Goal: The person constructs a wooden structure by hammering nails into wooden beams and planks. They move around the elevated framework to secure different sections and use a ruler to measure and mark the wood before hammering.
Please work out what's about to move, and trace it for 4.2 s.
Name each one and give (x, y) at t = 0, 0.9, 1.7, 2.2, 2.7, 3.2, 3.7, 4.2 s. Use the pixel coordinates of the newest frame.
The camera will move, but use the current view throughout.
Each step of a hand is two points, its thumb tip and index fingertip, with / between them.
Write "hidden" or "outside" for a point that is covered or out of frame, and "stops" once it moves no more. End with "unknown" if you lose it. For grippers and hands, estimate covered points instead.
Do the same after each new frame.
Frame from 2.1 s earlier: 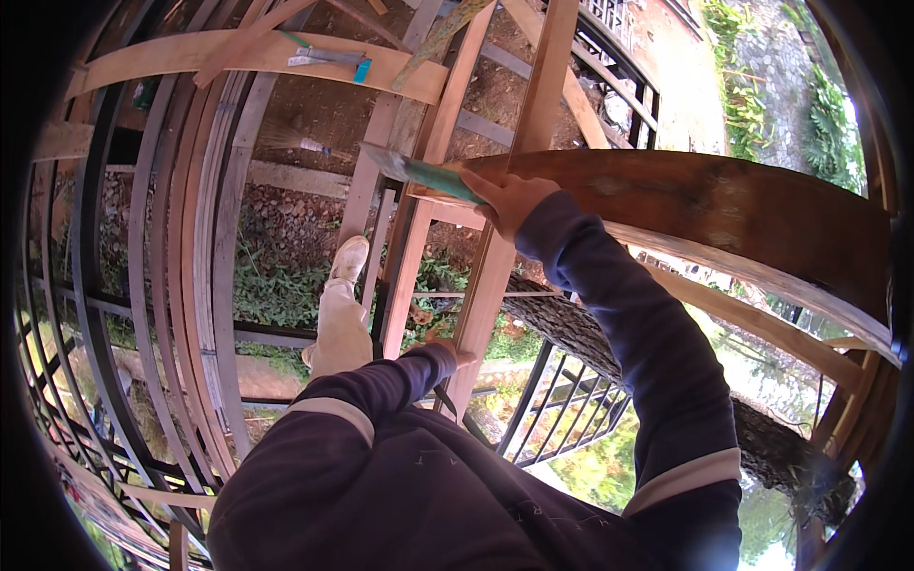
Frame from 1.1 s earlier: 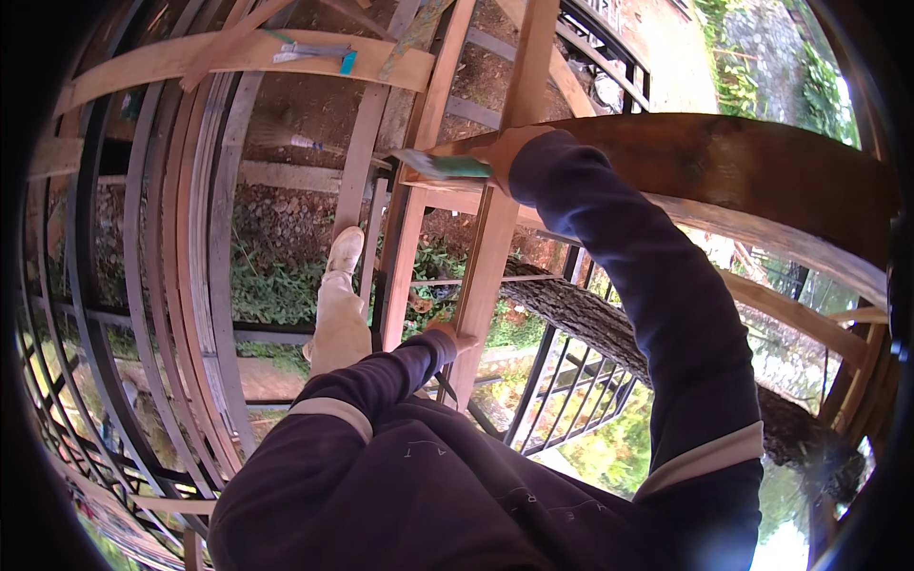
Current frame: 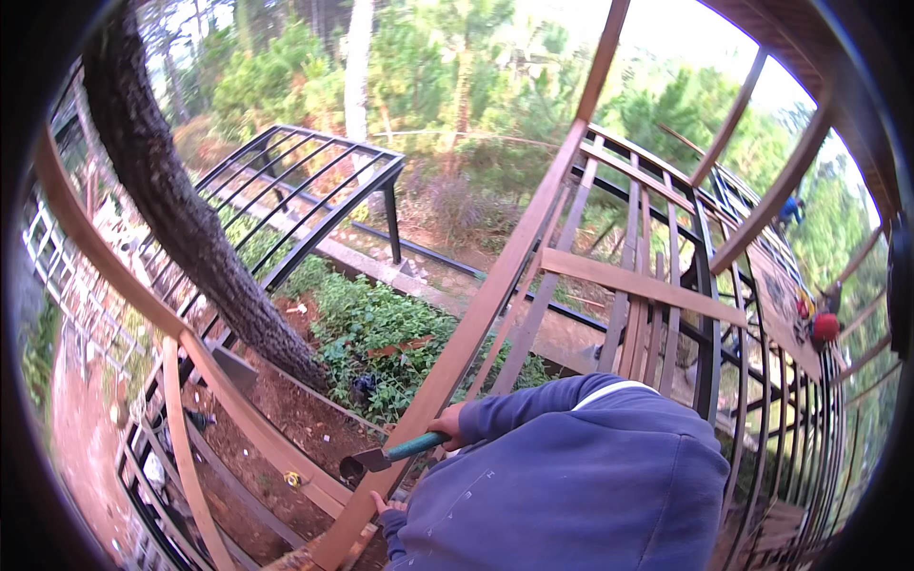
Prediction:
hatchet with green handle: (397, 453) outside outside outside outside outside (410, 550) (431, 521)
left hand: (371, 495)/(390, 502) (416, 467)/(424, 462) (403, 468)/(411, 462) (408, 469)/(417, 463) (405, 470)/(414, 464) (405, 471)/(416, 467) (413, 491)/(423, 489) (511, 545)/(513, 539)
right hand: (448, 447)/(441, 437) (407, 548)/(396, 562) (415, 555)/outside (406, 551)/(392, 562) (411, 553)/(402, 569) (432, 554)/(409, 564) (430, 504)/(414, 505) (451, 486)/(441, 480)

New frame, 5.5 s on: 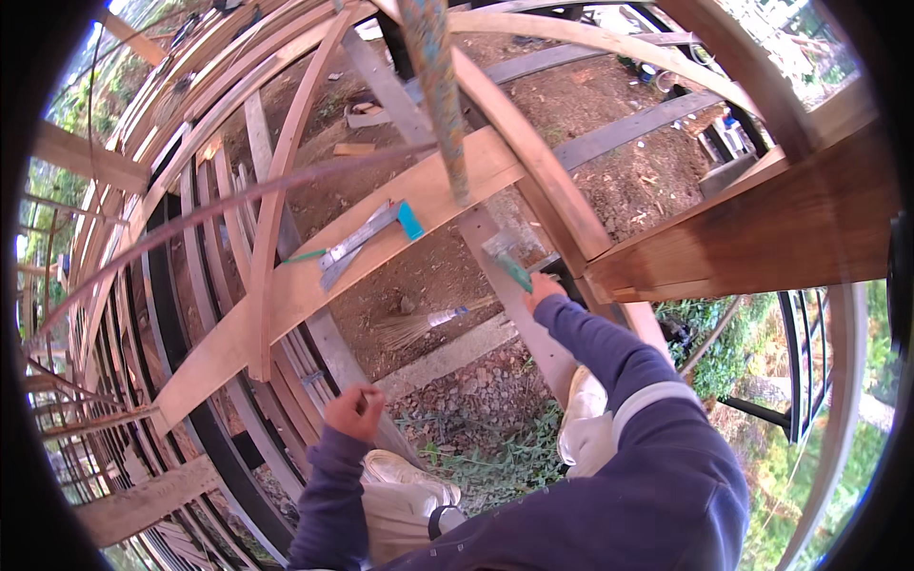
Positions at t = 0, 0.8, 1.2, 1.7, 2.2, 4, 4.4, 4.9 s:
steel try square with teal handle: (368, 231) (369, 240) (394, 280) (547, 327) (708, 418) (843, 280) (826, 232) (883, 183)
left hand: (376, 400)/(371, 397) (344, 422)/(338, 412) (380, 340)/(378, 324) (473, 355)/(480, 329) (659, 389)/(663, 371) (776, 446)/(759, 388) (728, 459)/(717, 392) (846, 372)/(847, 320)
right hand: (525, 298)/(534, 285) (405, 230)/(414, 223) (447, 273)/(457, 257) (524, 317)/(535, 288) (670, 359)/(672, 350) (831, 229)/(843, 197) (827, 227)/(845, 198) (850, 249)/(854, 226)

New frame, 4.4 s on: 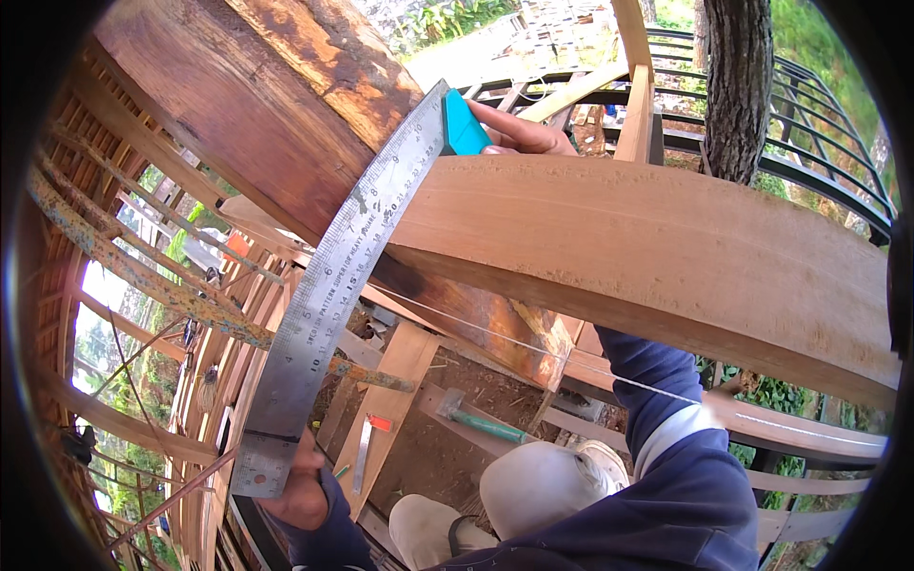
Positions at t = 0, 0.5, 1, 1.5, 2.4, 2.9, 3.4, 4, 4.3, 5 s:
hatchet with green handle: (478, 421) (478, 421) (478, 421) (478, 421) (478, 421) (478, 421) (478, 421) (456, 404) (489, 419) (467, 338)
steel try square with teal handle: (357, 236) (350, 93) (632, 375) (444, 417) (325, 419) (319, 407) (308, 456) (324, 460) (249, 424) (266, 417)
left hand: (298, 491)/(293, 447) (249, 378)/(262, 336) (446, 427)/(446, 425) (455, 426)/(459, 428) (316, 452)/(316, 435) (302, 459)/(324, 440) (273, 518)/(278, 491) (279, 517)/(275, 488) (236, 489)/(257, 474) (250, 487)/(257, 461)
right hand: (486, 157)/(467, 107) (557, 105)/(555, 77) (648, 442)/(652, 420) (510, 468)/(502, 457) (359, 346)/(341, 364) (353, 338)/(335, 368) (524, 436)/(520, 418) (489, 433)/(486, 412) (505, 427)/(498, 404) (472, 367)/(486, 325)

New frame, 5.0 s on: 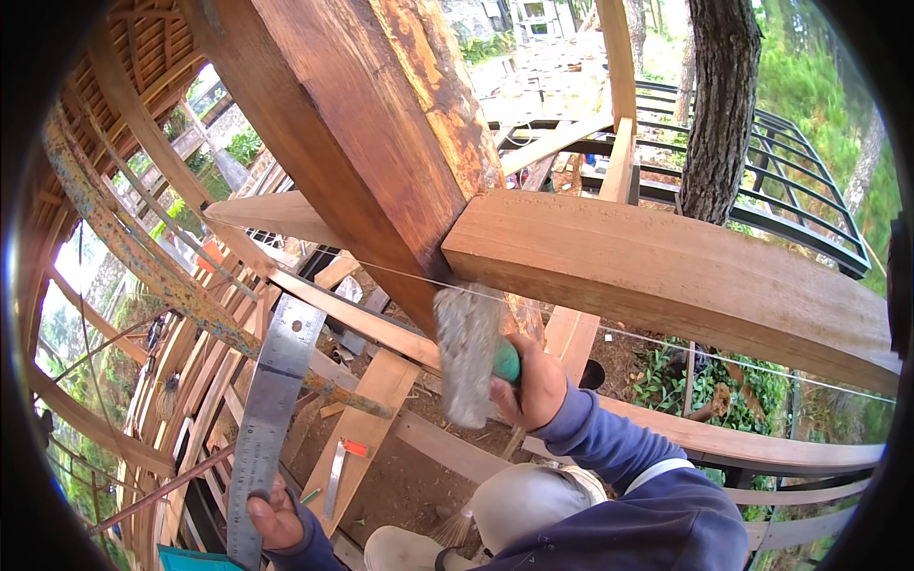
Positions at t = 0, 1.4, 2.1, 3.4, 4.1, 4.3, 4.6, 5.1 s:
hatchet with green handle: (483, 357) (464, 378) (469, 360) (460, 399) (521, 406) (521, 405) (516, 405) (500, 418)
steel try square with teal handle: (266, 428) (257, 443) (261, 444) (265, 444) (368, 433) (343, 404) (326, 403) (324, 412)
left hand: (247, 502)/(251, 474) (245, 509)/(261, 501) (245, 510)/(267, 513) (252, 510)/(265, 490) (346, 477)/(358, 458) (326, 450)/(314, 420) (298, 448)/(309, 421) (291, 454)/(305, 435)
right hand: (488, 382)/(503, 344) (474, 408)/(489, 369) (468, 393)/(490, 358) (484, 400)/(498, 368) (516, 430)/(516, 407) (519, 427)/(515, 407) (510, 434)/(513, 409) (502, 441)/(508, 412)

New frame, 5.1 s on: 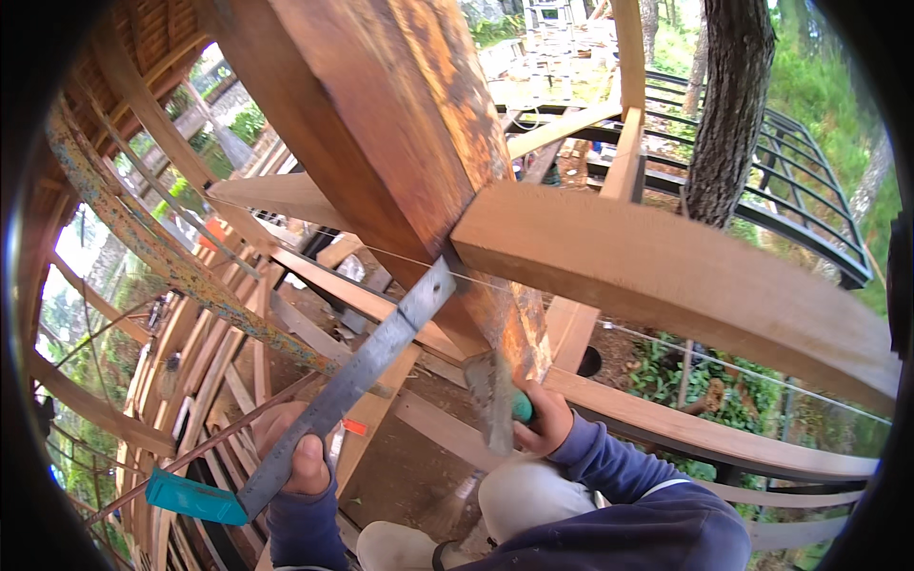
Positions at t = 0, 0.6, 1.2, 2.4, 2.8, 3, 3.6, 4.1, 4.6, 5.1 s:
hatchet with green handle: (503, 403) (539, 538) (697, 295) (671, 401) (543, 495) (532, 502) (696, 484) (671, 265) hidden hidden
steel try square with teal handle: (336, 395) outside (556, 533) (762, 534) outside outside outside (719, 532) hidden hidden
left hand: (304, 436)/(316, 418) (245, 570)/(251, 552) (593, 524)/(610, 486) (797, 491)/(819, 456) (785, 557)/(810, 512) (781, 570)/(806, 516) unknown
right hand: (503, 425)/(511, 396) outside/(628, 506) (736, 333)/(718, 295) (758, 408)/(713, 372) (604, 536)/(600, 502) (601, 531)/(599, 500) (765, 505)/(739, 455) (744, 305)/(705, 248) unknown

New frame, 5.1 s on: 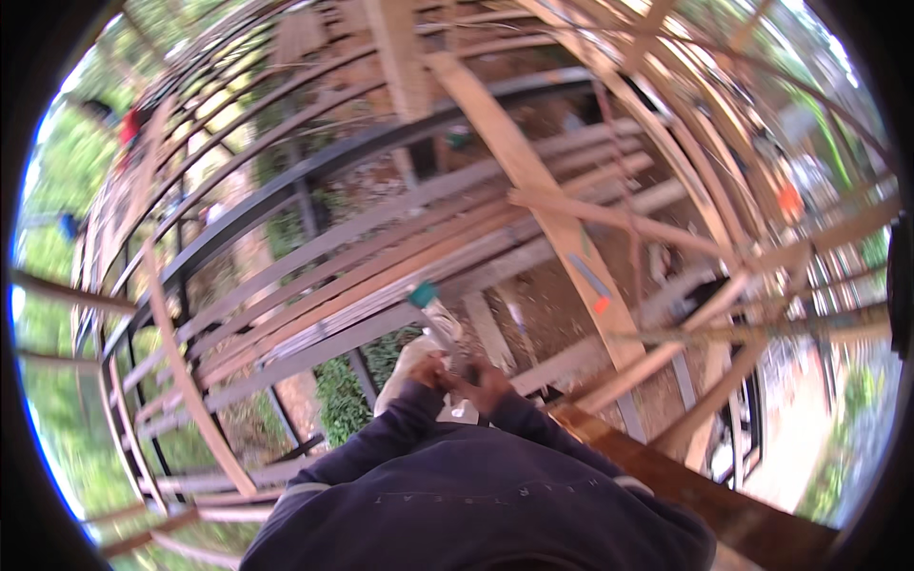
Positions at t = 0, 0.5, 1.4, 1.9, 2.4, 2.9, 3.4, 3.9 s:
steel try square with teal handle: (440, 331) (498, 228) (397, 103) (387, 130) (316, 124) (188, 119) (173, 156) (218, 124)
left hand: (442, 364)/(450, 359) (460, 251)/(464, 257) (433, 102)/(438, 111) (401, 155)/(401, 168) (241, 192)/(238, 199) (256, 291)/(259, 298) (201, 295)/(207, 300) (147, 254)/(151, 257)
right hand: (456, 379)/(465, 371) (503, 259)/(515, 259) (459, 123)/(452, 109) (387, 105)/(365, 90) (335, 103)/(339, 106) (200, 105)/(204, 108) (179, 143)/(184, 142) (215, 126)/(222, 122)

